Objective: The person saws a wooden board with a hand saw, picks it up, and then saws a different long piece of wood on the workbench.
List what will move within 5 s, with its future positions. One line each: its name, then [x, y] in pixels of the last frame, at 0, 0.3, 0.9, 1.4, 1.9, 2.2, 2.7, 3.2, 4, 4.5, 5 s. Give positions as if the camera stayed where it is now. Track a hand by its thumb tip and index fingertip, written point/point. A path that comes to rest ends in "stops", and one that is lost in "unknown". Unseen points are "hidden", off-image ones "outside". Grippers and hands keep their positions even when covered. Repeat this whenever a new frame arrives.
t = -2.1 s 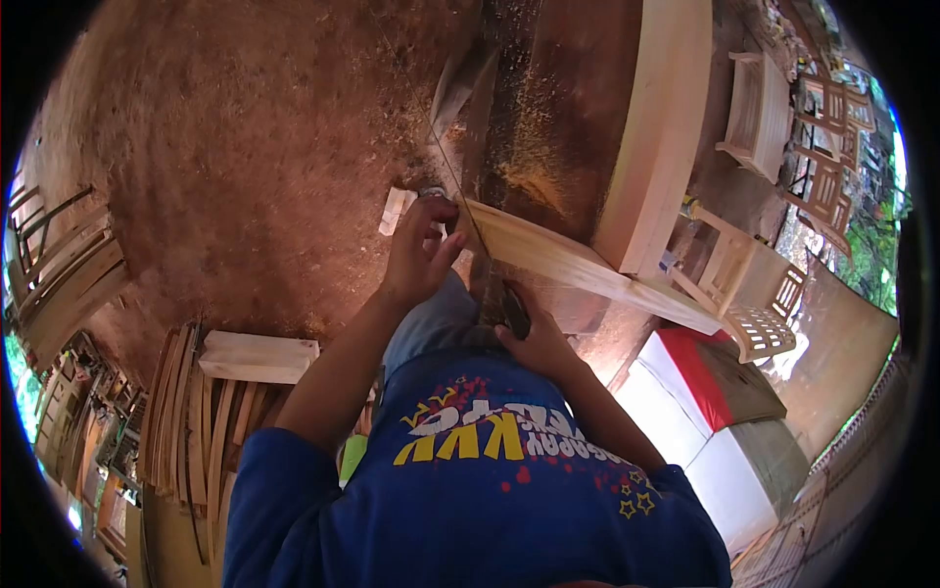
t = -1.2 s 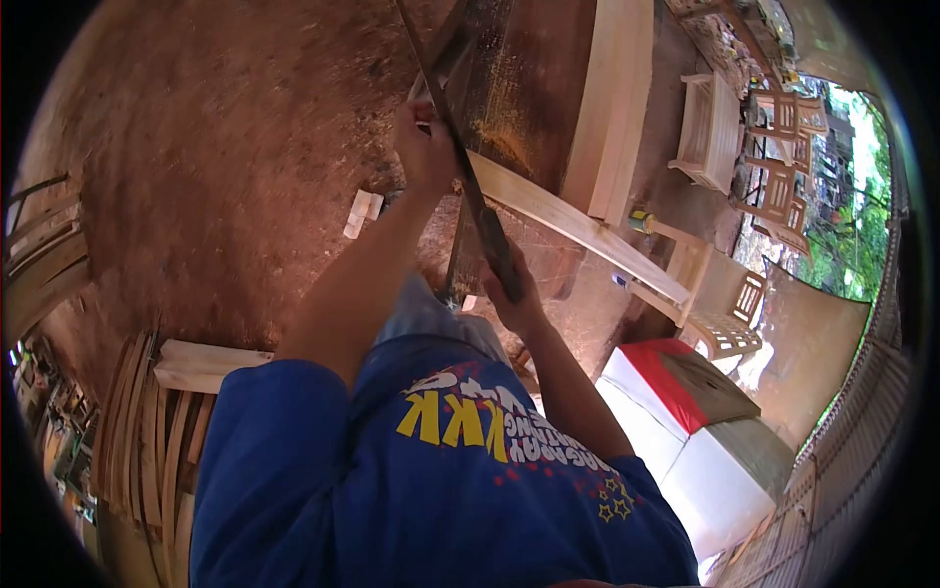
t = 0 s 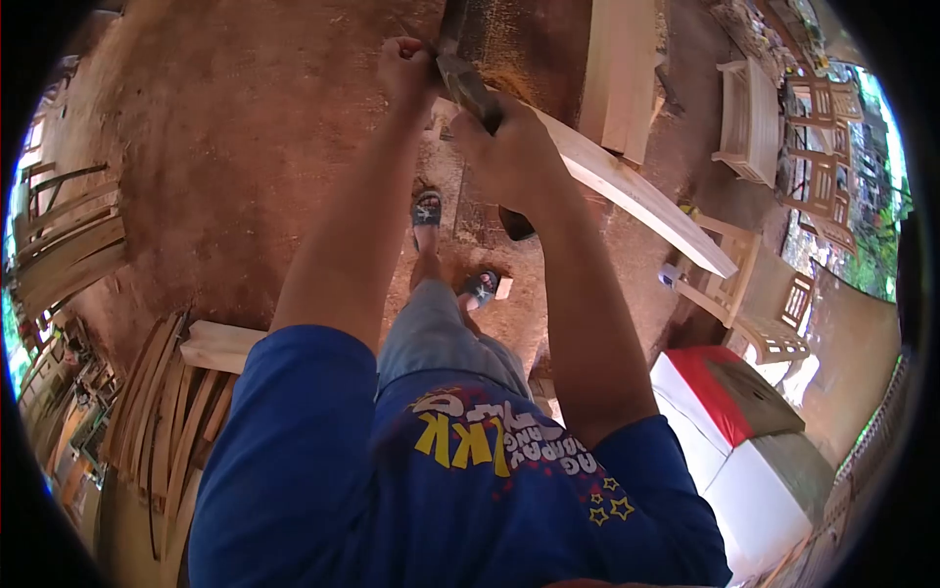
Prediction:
hand saw with dark handle: [449, 71] [510, 207] [459, 89] [531, 276] [455, 90] [438, 75] [442, 71] [503, 202] [468, 136] [483, 120] [497, 205]
left hand: [418, 49]/[415, 46] [422, 51]/[419, 48] [424, 49]/[421, 45] [427, 46]/[421, 43] [423, 50]/[421, 45] [419, 52]/[416, 41] [420, 52]/[420, 43] [434, 52]/[432, 55] [430, 66]/[430, 62] [441, 57]/[438, 56] [442, 59]/[440, 53]
right hand: [457, 125]/[472, 111] [534, 318]/[553, 275] [470, 151]/[483, 132] [555, 399]/[575, 359] [470, 173]/[490, 145] [464, 182]/[482, 153] [467, 173]/[482, 148] [542, 328]/[555, 294] [473, 213]/[498, 175] [491, 203]/[507, 175] [514, 293]/[527, 261]

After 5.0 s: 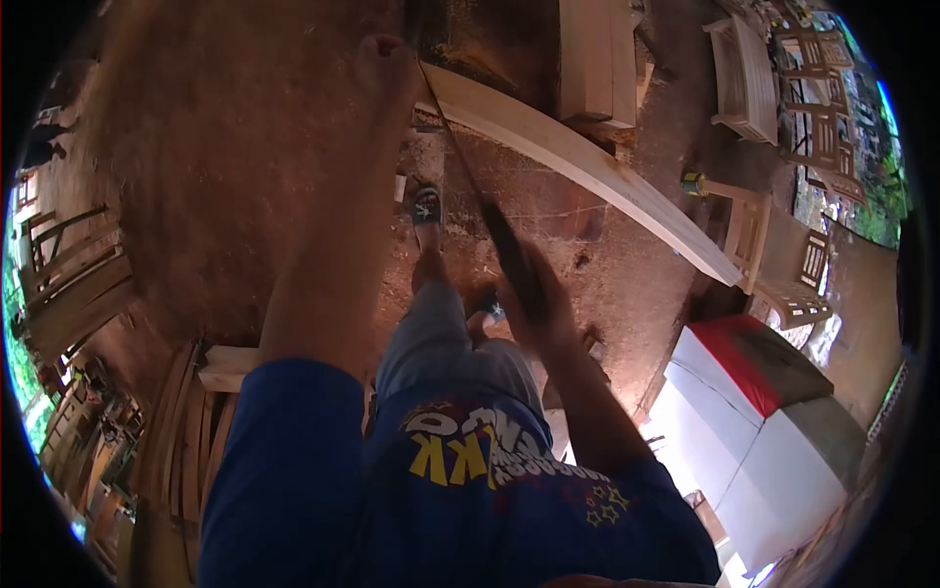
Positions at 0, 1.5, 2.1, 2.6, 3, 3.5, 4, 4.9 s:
hand saw with dark handle: [476, 191] [412, 77] [427, 109] [449, 160] [428, 109] [429, 123] [387, 40] [393, 53]
left hand: [399, 47]/[397, 42] [375, 28]/[373, 23] [373, 25]/[374, 22] [371, 29]/[371, 23] [378, 30]/[378, 25] [371, 24]/[373, 22] stops
right hand: [506, 285]/[517, 248] [431, 159]/[456, 116] [445, 183]/[460, 152] [476, 262]/[491, 220] [445, 179]/[460, 145] [454, 221]/[473, 182] [394, 97]/[414, 87] [404, 113]/[421, 96]

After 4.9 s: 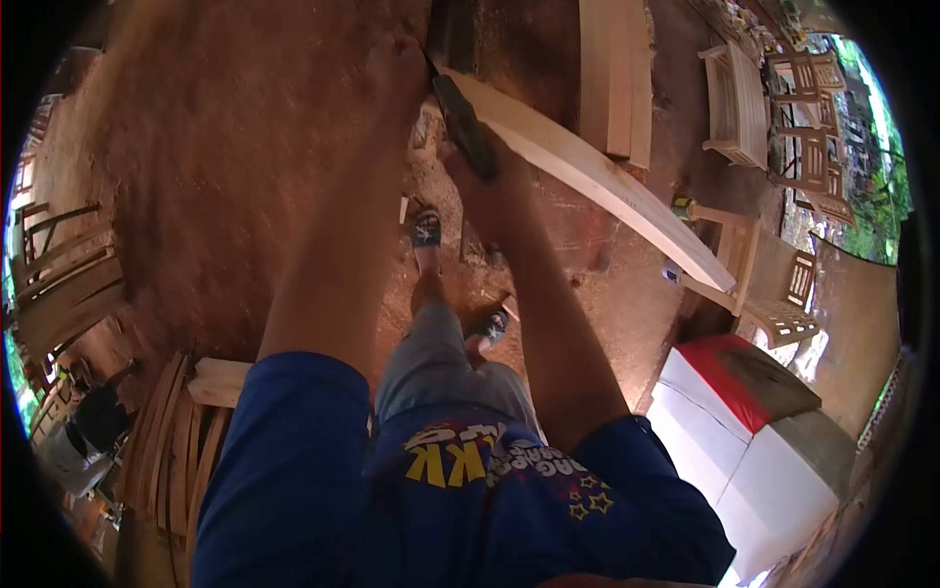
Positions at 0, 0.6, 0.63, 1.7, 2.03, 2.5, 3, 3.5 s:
hand saw with dark handle: [441, 84] [521, 280] [520, 281] [484, 189] [448, 79] [522, 283] [443, 87] [527, 281]
right hand: [450, 148]/[463, 130] [558, 425]/[570, 382] [551, 408]/[563, 365] [501, 265]/[512, 230] [448, 145]/[466, 141] [554, 395]/[566, 359] [448, 153]/[458, 143] [563, 416]/[574, 374]

